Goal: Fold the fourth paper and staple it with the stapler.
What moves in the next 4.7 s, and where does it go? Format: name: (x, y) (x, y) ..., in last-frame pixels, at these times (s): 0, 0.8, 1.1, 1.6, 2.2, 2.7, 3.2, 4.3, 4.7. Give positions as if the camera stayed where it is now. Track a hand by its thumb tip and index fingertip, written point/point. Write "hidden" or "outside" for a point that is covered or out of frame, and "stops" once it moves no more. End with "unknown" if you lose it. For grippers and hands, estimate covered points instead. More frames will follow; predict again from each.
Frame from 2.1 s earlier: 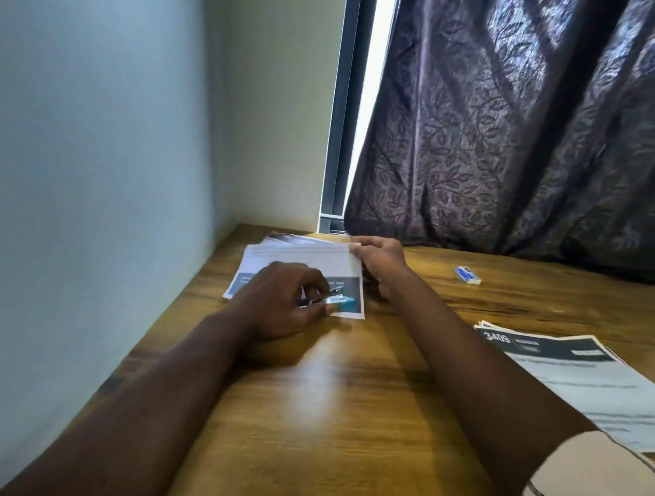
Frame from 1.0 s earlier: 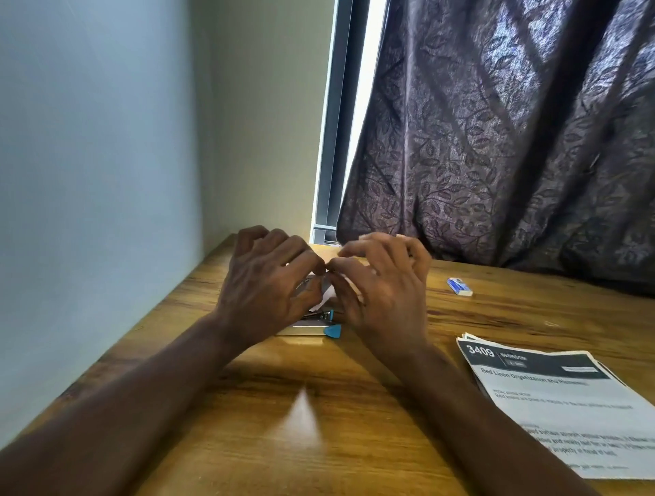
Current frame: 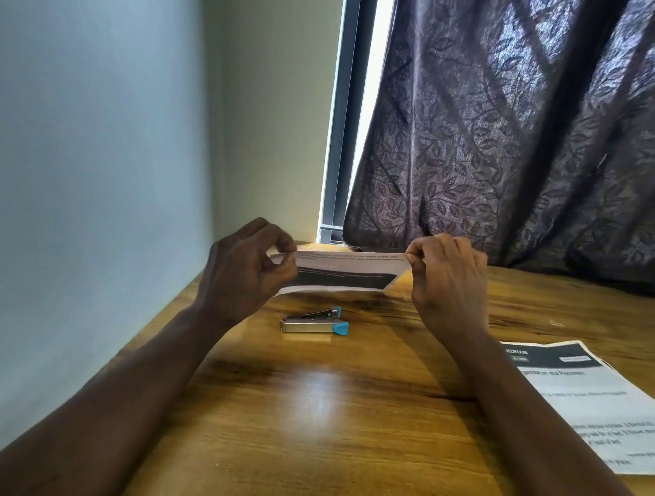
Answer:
silver and blue stapler: (314, 323) (321, 326) (277, 319) (246, 322) (246, 322) (246, 322) (246, 322) (246, 322) (237, 324)
folded printed paper numbered 3108: (340, 271) (367, 300) (358, 302) (362, 294) (361, 301) (352, 304) (347, 309) (372, 323) (376, 324)
left hand: (295, 255)/(289, 253) (333, 336)/(334, 282) (287, 328)/(290, 282) (395, 299)/(382, 287) (374, 307)/(329, 272) (367, 308)/(337, 270) (319, 279)/(306, 264) (332, 265)/(326, 257) (278, 310)/(245, 293)
right hand: (415, 254)/(415, 257) (408, 304)/(414, 278) (396, 313)/(408, 294) (380, 314)/(381, 292) (380, 296)/(397, 286) (355, 281)/(363, 278) (353, 282)/(363, 276) (335, 270)/(331, 269) (327, 273)/(326, 278)

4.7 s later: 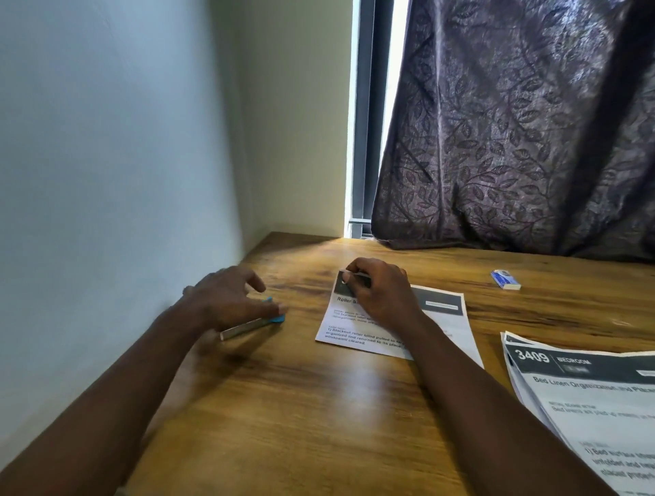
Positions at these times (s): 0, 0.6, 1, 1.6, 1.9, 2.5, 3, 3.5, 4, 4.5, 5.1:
silver and blue stapler: (252, 323) (317, 281) (317, 284) (315, 279) (314, 280) (298, 278) (298, 282) (297, 287) (297, 292) stops
folded printed paper numbered 3108: (397, 322) (402, 321) (394, 316) (387, 314) (386, 314) (385, 315) (381, 313) (418, 257) outside outside outside
left hand: (292, 309)/(265, 292) (328, 289)/(327, 277) (326, 291)/(327, 275) (322, 284)/(325, 277) (322, 282)/(327, 275) (312, 281)/(300, 273) (330, 281)/(325, 289) (331, 248)/(339, 250) (542, 349)/(520, 306) outside/(610, 368) (639, 423)/(538, 355)
right hand: (344, 271)/(345, 276) (351, 271)/(346, 269) (340, 275)/(337, 272) (335, 279)/(328, 256) (334, 279)/(327, 256) (336, 275)/(331, 266) (345, 264)/(345, 251) (491, 237)/(510, 224) outside outside outside

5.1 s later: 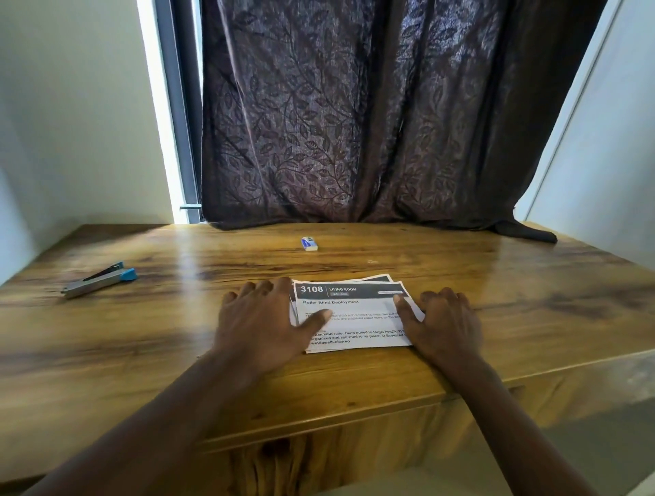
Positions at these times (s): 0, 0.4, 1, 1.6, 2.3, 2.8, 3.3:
silver and blue stapler: (99, 280) (99, 280) (99, 280) (99, 280) (99, 280) (102, 276) (205, 243)
folded printed paper numbered 3108: (355, 316) (354, 311) (354, 276) (367, 271) (373, 285) stops
stack of folded printed papers numbered 3409: (358, 312) (349, 314) (362, 268) (369, 270) (371, 288) stops
left hand: (333, 313)/(299, 290) (323, 287)/(309, 291) (294, 282)/(300, 241) (331, 294)/(318, 253) (301, 285)/(277, 243) (97, 292)/(89, 274) (217, 247)/(198, 247)
right hand: (401, 297)/(422, 300) (397, 302)/(417, 300) (406, 288)/(406, 266) (416, 279)/(412, 265) (391, 261)/(407, 238) (248, 304)/(267, 274) (252, 304)/(272, 274)

